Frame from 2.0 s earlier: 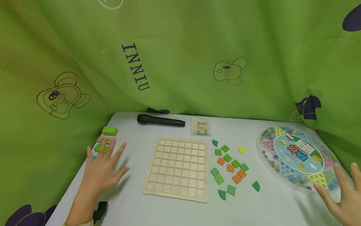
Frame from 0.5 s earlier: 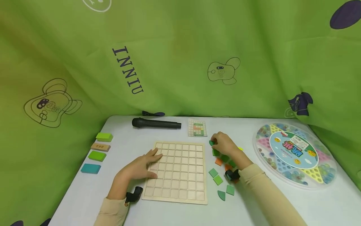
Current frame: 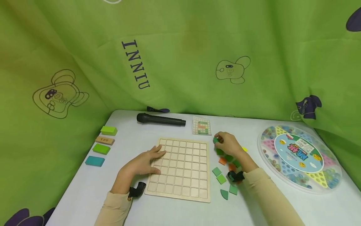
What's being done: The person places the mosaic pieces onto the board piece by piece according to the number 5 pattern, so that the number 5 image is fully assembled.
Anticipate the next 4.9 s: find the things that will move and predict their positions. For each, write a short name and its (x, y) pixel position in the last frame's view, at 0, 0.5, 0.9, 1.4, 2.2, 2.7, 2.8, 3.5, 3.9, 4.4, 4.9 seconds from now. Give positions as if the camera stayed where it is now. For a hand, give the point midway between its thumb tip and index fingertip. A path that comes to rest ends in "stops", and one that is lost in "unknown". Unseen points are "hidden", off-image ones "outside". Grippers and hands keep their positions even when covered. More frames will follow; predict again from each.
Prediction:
dark green quarter-circle tile: (215, 140) (206, 143) (178, 147) (174, 151) stops
orange square tile: (222, 161) (222, 161) (222, 161) (222, 161) (222, 161) (218, 159) (209, 157) (174, 157) stops
orange square tile: (232, 167) (232, 167) (232, 167) (232, 167) (232, 167) (232, 167) (232, 167) (232, 167) (232, 167) (222, 160) (217, 159)
right hand: (216, 141) (208, 142) (180, 146) (175, 150) (230, 166) (218, 161) (208, 158) (173, 158) (189, 155) (223, 162) (216, 161)

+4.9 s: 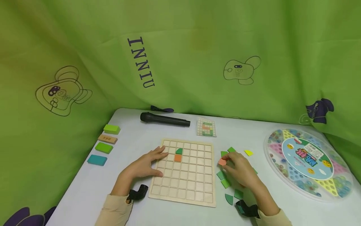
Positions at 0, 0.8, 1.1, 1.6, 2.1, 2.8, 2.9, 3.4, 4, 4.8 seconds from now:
orange square tile: (222, 162) (176, 166) stops
orange square tile: (244, 182) (244, 182) (244, 182) (243, 181) (243, 180) (189, 166) (186, 165) stops
orange square tile: (249, 177) (249, 177) (249, 177) (249, 177) (249, 177) (249, 177) (249, 177) (249, 177) (248, 176) (210, 169)
right hand: (221, 164) (176, 168) (179, 167) (224, 172) (242, 181) (189, 168) (186, 167) (187, 167) (248, 176) (211, 172)

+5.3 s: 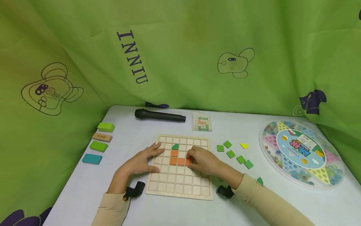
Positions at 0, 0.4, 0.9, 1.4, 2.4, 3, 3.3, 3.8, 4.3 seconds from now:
bright green square tile: (221, 148) (217, 147) (212, 146) (182, 147) stops
bright green square tile: (227, 144) (227, 144) (227, 144) (227, 144) (226, 143) (190, 148) stops
bright green square tile: (231, 154) (231, 154) (231, 154) (231, 154) (231, 154) (231, 154) (231, 154) (230, 154) (200, 149)
right hand: (187, 165) (207, 151) (213, 148) (183, 148) (226, 144) (190, 150) (193, 146) (229, 154) (200, 151)

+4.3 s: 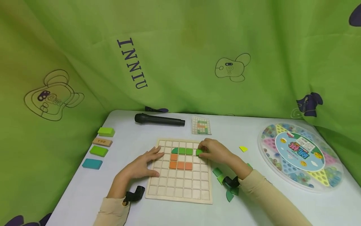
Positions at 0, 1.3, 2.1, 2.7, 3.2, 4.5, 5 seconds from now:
yellow quarter-circle tile: (244, 149) (234, 150) (195, 167) stops
sea-green square tile: (248, 167) (248, 167) (248, 167) (248, 167) (249, 166) (196, 174) (196, 174)
right hand: (200, 154) (232, 151) (194, 166) (235, 163) (249, 168) (196, 176) (237, 161)

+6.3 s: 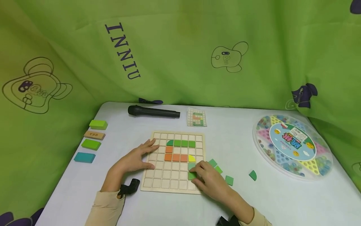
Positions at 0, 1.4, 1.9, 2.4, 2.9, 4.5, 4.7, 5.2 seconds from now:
dark green quarter-circle tile: (253, 175) (251, 175) (217, 181) (191, 184) (191, 184) hidden (191, 184) (191, 184)
sea-green square tile: (213, 163) (213, 163) (213, 163) (213, 163) (213, 163) (213, 163) (212, 161) (198, 168)
right hand: (190, 178) (251, 177) (216, 183) (190, 186) (192, 183) unknown

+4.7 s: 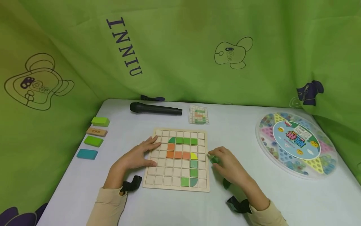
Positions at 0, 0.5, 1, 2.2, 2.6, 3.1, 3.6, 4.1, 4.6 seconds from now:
sea-green square tile: (214, 159) (200, 166) (176, 181) stops
dark green quarter-circle tile: (226, 184) (226, 184) (226, 184) (226, 185) (202, 183) (168, 180) stops
sea-green square tile: (232, 178) (232, 178) (232, 178) (232, 178) (232, 178) (232, 178) (232, 178) (233, 178) (221, 171)
right hand: (208, 162) (200, 168) (174, 184) (224, 188) (201, 185) (165, 183) (173, 178) (230, 177) (224, 174)

